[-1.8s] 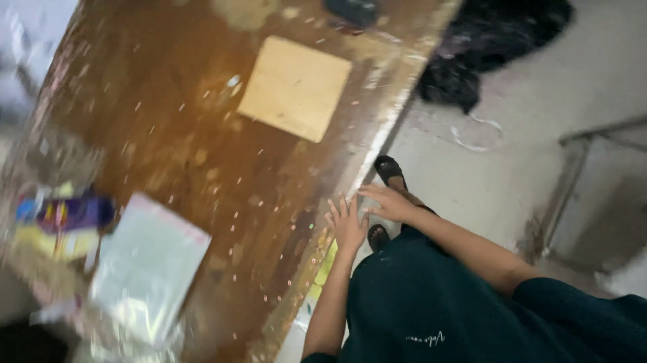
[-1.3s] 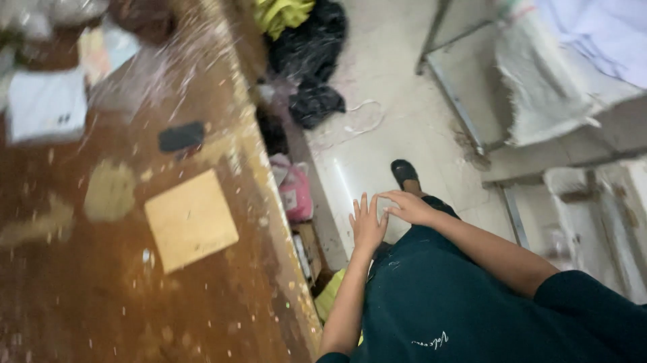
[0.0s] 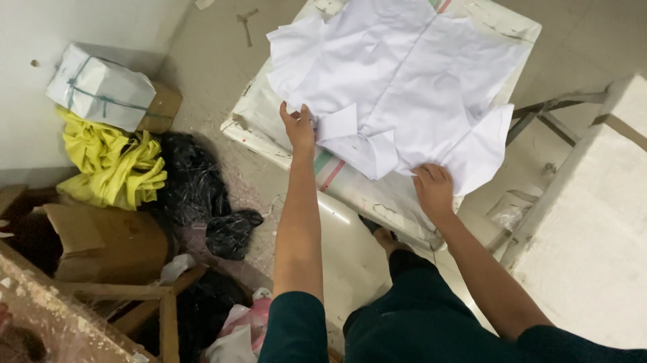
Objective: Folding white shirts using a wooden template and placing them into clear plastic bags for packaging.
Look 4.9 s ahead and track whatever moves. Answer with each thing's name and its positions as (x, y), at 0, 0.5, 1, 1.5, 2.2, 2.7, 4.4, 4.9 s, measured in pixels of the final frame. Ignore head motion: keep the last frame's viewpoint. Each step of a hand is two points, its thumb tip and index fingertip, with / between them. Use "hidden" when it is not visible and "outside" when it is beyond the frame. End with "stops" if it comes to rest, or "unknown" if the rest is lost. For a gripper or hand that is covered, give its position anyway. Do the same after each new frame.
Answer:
white collared shirt: (392, 91) (361, 133) outside outside outside outside outside outside
left hand: (303, 106)/(283, 103) (245, 152)/(238, 132) outside outside outside outside outside outside
right hand: (415, 176)/(414, 171) (393, 224)/(389, 218) (319, 332)/(308, 332) outside outside outside outside outside

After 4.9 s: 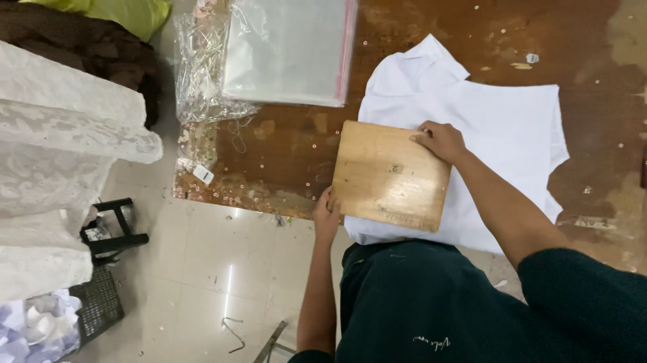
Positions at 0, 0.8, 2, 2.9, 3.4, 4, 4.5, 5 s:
white collared shirt: (465, 146) (465, 146) (477, 161) (477, 135) (491, 130) (481, 119) (479, 125) (477, 131)
square wooden folding board: (391, 175) (389, 166) (381, 155) stops
left hand: (336, 199)/(328, 186) (336, 195)/(323, 184) (367, 174)/(372, 165) (399, 194)/(408, 179) (432, 163)/(432, 147) (404, 175)/(405, 168) (405, 183)/(409, 171) (429, 151)/(424, 134)
right hand: (415, 138)/(418, 132) (503, 243)/(523, 241) (545, 222)/(559, 218) (542, 203)/(575, 196) (447, 163)/(443, 151) (445, 158)/(442, 151) (454, 172)/(450, 171) (447, 151)/(452, 144)

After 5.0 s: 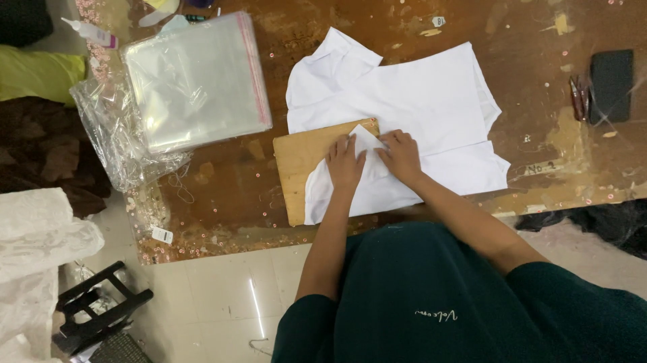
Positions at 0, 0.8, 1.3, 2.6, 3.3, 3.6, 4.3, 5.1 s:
white collared shirt: (396, 126) (396, 127) (402, 134) (396, 128) (396, 164) (396, 166) (402, 163) (382, 156)
left hand: (364, 152)/(353, 137) (365, 143)/(349, 129) (357, 181)/(356, 166) (312, 73)/(309, 78) (328, 175)/(317, 161) (333, 169)/(326, 165) (349, 154)/(335, 141) (480, 185)/(479, 167)
right hand: (378, 150)/(382, 141) (467, 124)/(473, 107) (405, 184)/(401, 172) (455, 76)/(455, 72) (453, 144)/(450, 131) (367, 156)/(365, 133) (481, 124)/(493, 100) (470, 104)/(466, 95)

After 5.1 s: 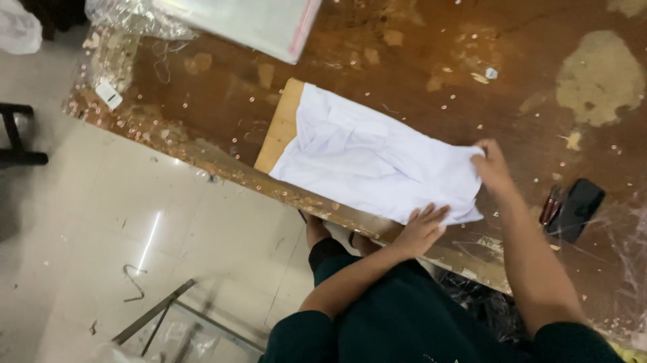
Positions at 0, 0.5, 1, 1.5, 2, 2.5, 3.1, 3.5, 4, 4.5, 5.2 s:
white collared shirt: (376, 156) (324, 150) (319, 152) (343, 142) (356, 155) (359, 148) (361, 146) (361, 151) (352, 155) (382, 162) (368, 143)
square wooden folding board: (280, 126) (280, 126) (283, 127) (375, 201) (346, 221) (376, 203) (461, 258) (509, 151) (508, 124) stops
left hand: (444, 228)/(452, 213) (275, 180)/(282, 175) (273, 167)/(265, 176) (304, 210)/(306, 205) (335, 192)/(333, 180) (355, 128)/(362, 113) (357, 134)/(364, 115) (343, 191)/(340, 171) (346, 198)/(325, 192) (358, 181)/(353, 143) (293, 32)/(289, 26)
right hand: (475, 157)/(475, 148) (305, 92)/(306, 93) (330, 113)/(336, 98) (399, 135)/(393, 127) (396, 183)/(399, 183) (384, 202)/(379, 207) (504, 300)/(496, 301) (522, 211)/(517, 208) (383, 140)/(389, 139) (403, 167)/(408, 153) (368, 138)/(377, 145)

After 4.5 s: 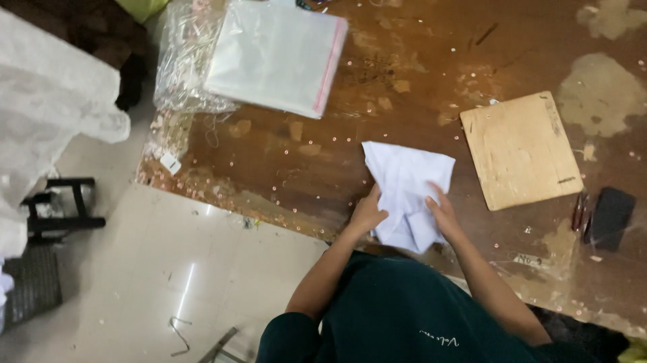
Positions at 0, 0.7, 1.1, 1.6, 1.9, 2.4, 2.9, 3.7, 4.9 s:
white collared shirt: (408, 195) (397, 187) (398, 186) (448, 197) (479, 228) (496, 253) (447, 234) (396, 168) (401, 176)
clear plastic bag: hidden (272, 42) (274, 47) (372, 141) (378, 171) (381, 161) (404, 160) (414, 172) (408, 182)
left hand: (390, 214)/(380, 182) (317, 97)/(314, 93) (312, 89)/(310, 90) (367, 193)/(364, 193) (393, 226)/(388, 218) (427, 198)/(436, 181) (422, 200)/(435, 208) (467, 268)/(484, 255) (394, 196)/(390, 192)
right hand: (428, 198)/(430, 184) (392, 175)/(401, 180) (395, 173)/(400, 178) (447, 191)/(455, 196) (479, 227)/(484, 229) (496, 261)/(497, 255) (450, 244)/(447, 236) (401, 183)/(413, 175) (425, 216)/(439, 197)

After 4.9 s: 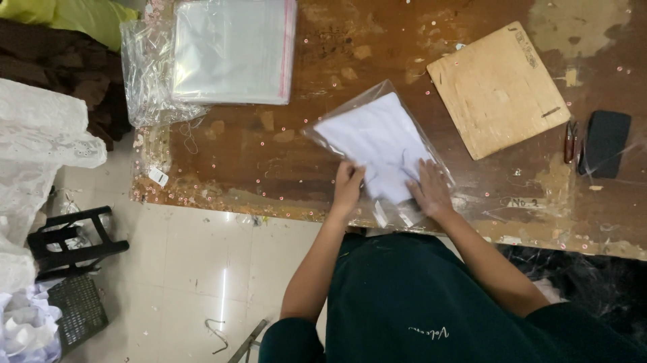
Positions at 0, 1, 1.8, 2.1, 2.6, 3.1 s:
white collared shirt: (379, 146) (374, 94) (377, 115) stops
clear plastic bag: (380, 151) (377, 102) (379, 132) (378, 132) (382, 125) (383, 131)
left hand: (364, 168)/(362, 166) (344, 167)/(328, 140) (354, 200)/(354, 191) (347, 188)/(356, 196) (339, 176)/(349, 189) (330, 182)/(332, 175)
right hand: (405, 182)/(418, 160) (410, 172)/(421, 146) (360, 202)/(356, 197) (356, 208)/(357, 204) (492, 185)/(486, 184) (576, 203)/(574, 197)

